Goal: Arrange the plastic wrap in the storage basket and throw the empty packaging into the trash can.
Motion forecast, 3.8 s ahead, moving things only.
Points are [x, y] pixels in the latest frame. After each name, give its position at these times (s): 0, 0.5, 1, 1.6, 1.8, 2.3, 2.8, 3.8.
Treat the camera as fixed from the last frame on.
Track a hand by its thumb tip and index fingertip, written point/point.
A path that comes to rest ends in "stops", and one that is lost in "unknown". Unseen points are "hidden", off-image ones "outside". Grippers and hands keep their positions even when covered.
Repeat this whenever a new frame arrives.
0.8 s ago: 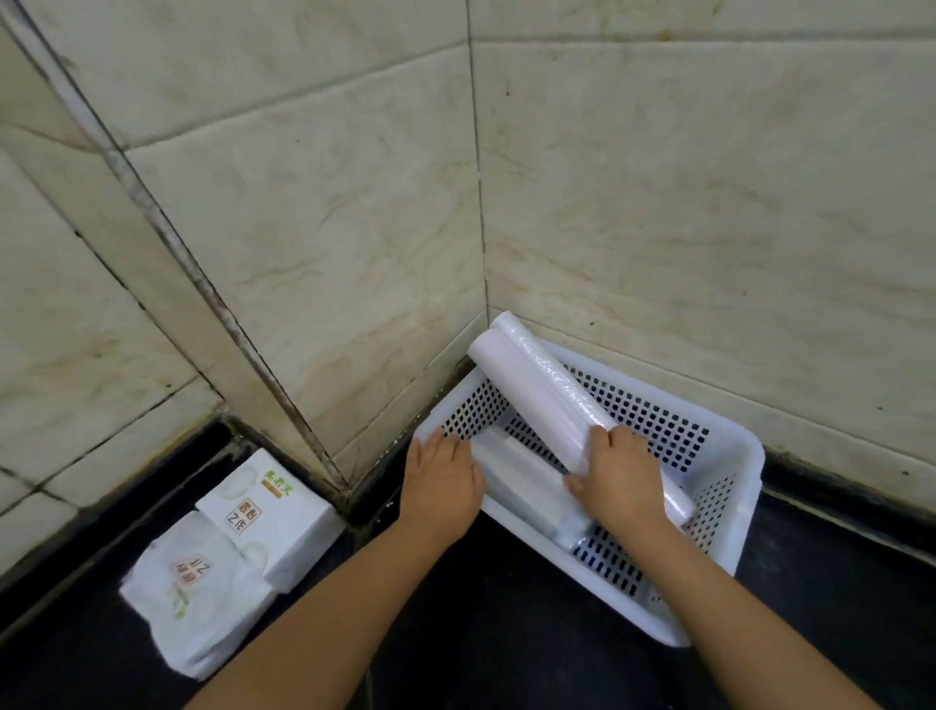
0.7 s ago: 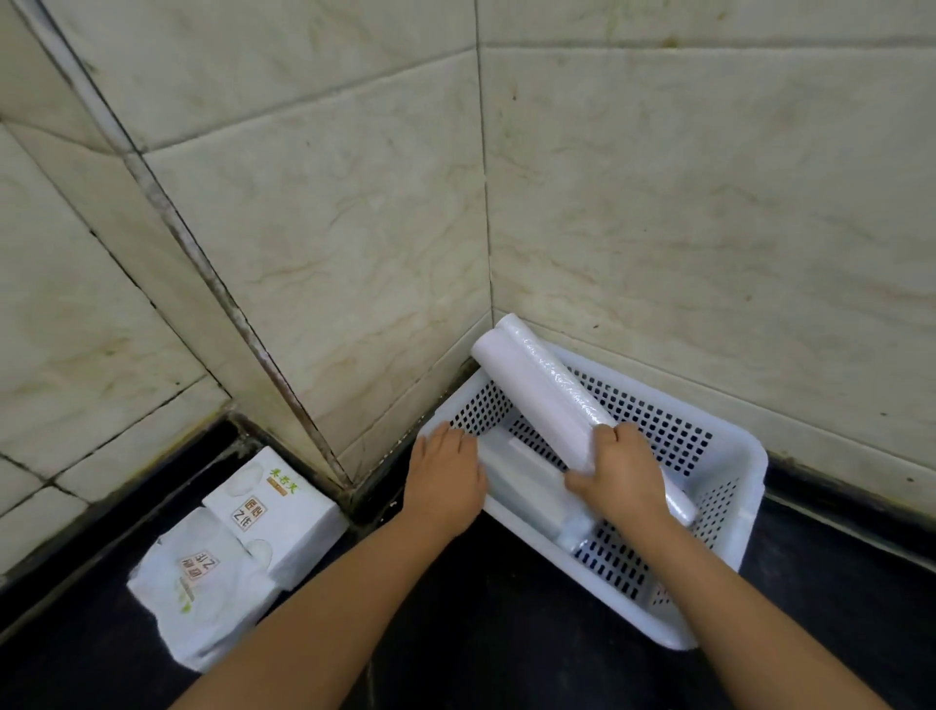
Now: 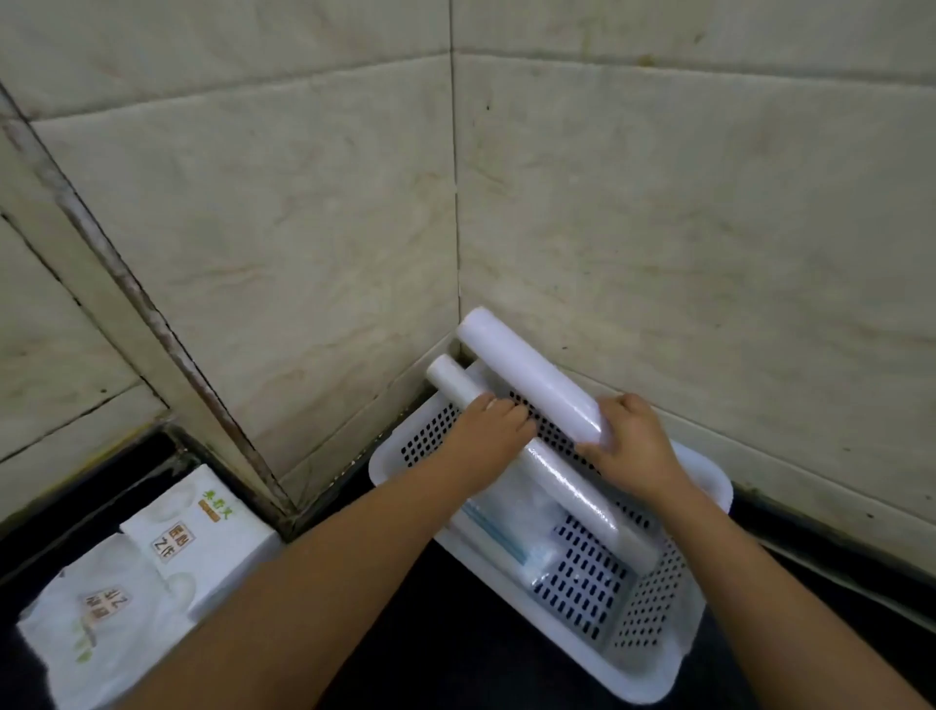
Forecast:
thick pale pink plastic wrap roll: [556, 395] [552, 420] [562, 387] [562, 387] [562, 387] [562, 387] hidden hidden
thin shiny plastic wrap roll: [543, 463] [529, 459] [541, 418] [541, 418] [541, 418] [541, 418] hidden hidden
left hand: [503, 438]/[526, 419] [487, 448]/[510, 409] outside/[418, 689] outside outside unknown
right hand: [575, 442]/[589, 412] [570, 458]/[577, 425] outside outside unknown

